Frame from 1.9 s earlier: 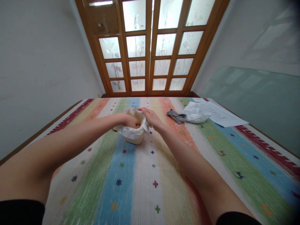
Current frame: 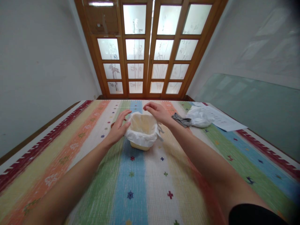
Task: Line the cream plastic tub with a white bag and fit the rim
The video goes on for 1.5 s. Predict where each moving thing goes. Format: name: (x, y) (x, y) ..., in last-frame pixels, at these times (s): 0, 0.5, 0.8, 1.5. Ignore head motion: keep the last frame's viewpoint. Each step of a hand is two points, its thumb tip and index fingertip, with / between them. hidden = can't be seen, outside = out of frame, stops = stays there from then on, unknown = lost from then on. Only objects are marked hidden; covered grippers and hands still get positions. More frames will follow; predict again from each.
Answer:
left hand: (130, 121)/(132, 112) (141, 136)/(133, 112) (141, 136)/(136, 112) (157, 130)/(157, 130)
right hand: (145, 108)/(144, 110) (149, 137)/(150, 115) (160, 131)/(155, 112) (160, 118)/(159, 115)

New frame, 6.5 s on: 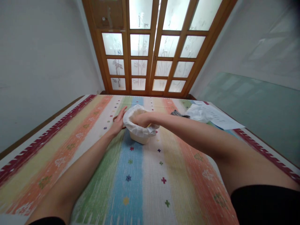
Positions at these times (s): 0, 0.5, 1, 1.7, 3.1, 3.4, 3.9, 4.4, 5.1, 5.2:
cream plastic tub: (140, 133) (141, 133) (140, 135) (148, 129) (148, 129) (148, 129) (148, 129) (147, 128) (149, 121) (148, 121)
white plastic bag liner: (140, 129) (142, 130) (136, 126) (143, 126) (151, 130) (153, 129) (151, 128) (147, 124) (148, 119) (147, 119)
brown plastic rim: (116, 118) (116, 118) (119, 112) (124, 103) (150, 112) (151, 113) (150, 107) (155, 104) (150, 107) (150, 107)

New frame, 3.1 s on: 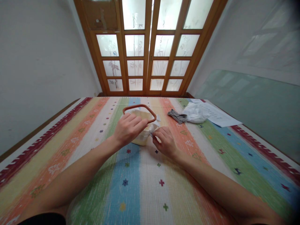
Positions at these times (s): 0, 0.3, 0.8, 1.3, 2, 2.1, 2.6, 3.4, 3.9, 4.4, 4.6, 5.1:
cream plastic tub: (141, 135) (141, 135) (141, 135) (141, 130) (143, 122) (143, 123) (143, 122) (143, 122) (143, 122) (144, 124) (143, 124) (141, 124)
white plastic bag liner: (146, 131) (147, 131) (145, 130) (142, 126) (143, 120) (143, 120) (143, 121) (143, 121) (144, 121) (146, 123) (148, 121) (149, 121)
brown plastic rim: (140, 114) (142, 115) (139, 110) (147, 105) (143, 108) (143, 109) (142, 110) (142, 110) stops
left hand: (147, 126)/(147, 123) (147, 129)/(148, 125) (142, 126)/(143, 116) (136, 129)/(133, 125) (129, 114)/(128, 107) (129, 113)/(130, 107) (126, 112)/(128, 106) (132, 110)/(137, 106) (134, 110)/(138, 106) (153, 118)/(153, 107) (153, 121)/(154, 107) (152, 123)/(154, 107)
right hand: (154, 137)/(152, 137) (163, 128)/(161, 124) (155, 115)/(149, 112) (161, 108)/(155, 107) (151, 103)/(148, 103) (151, 104)/(148, 104) (151, 107)/(148, 107) (151, 108)/(147, 107) (150, 106)/(146, 108) (160, 110)/(157, 116) (155, 111)/(153, 117) (153, 115)/(151, 119)

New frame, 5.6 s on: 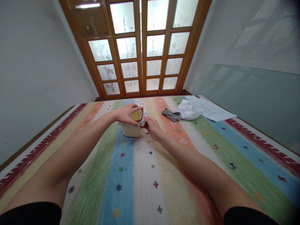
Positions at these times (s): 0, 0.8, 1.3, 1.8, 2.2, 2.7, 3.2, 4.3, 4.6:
white plastic bag liner: (140, 123) (138, 124) (135, 125) (135, 126) (136, 126) (136, 125) (132, 125) stops
left hand: (139, 126)/(143, 108) (138, 125)/(143, 108) (138, 122)/(142, 108) (140, 123)/(144, 109) (141, 120)/(144, 110) (141, 120)/(142, 106) (126, 102)/(130, 103) (119, 110)/(122, 113) unknown
right hand: (144, 116)/(142, 120) (144, 117)/(143, 120) (142, 119)/(139, 121) (141, 120)/(140, 122) (146, 115)/(141, 119) (143, 106)/(144, 109) (145, 107)/(143, 108) (143, 105)/(139, 109) (143, 115)/(142, 109)

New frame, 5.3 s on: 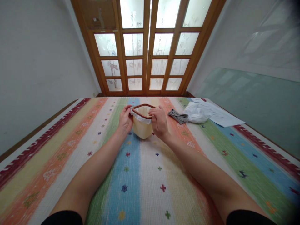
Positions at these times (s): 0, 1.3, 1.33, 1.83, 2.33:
left hand: (132, 107)/(131, 106) (135, 114)/(135, 111) (135, 114)/(136, 111) (135, 109)/(139, 105) (139, 110)/(142, 105)
right hand: (152, 116)/(148, 117) (143, 119)/(143, 120) (143, 120)/(141, 119) (147, 120)/(140, 117) (146, 120)/(143, 118)

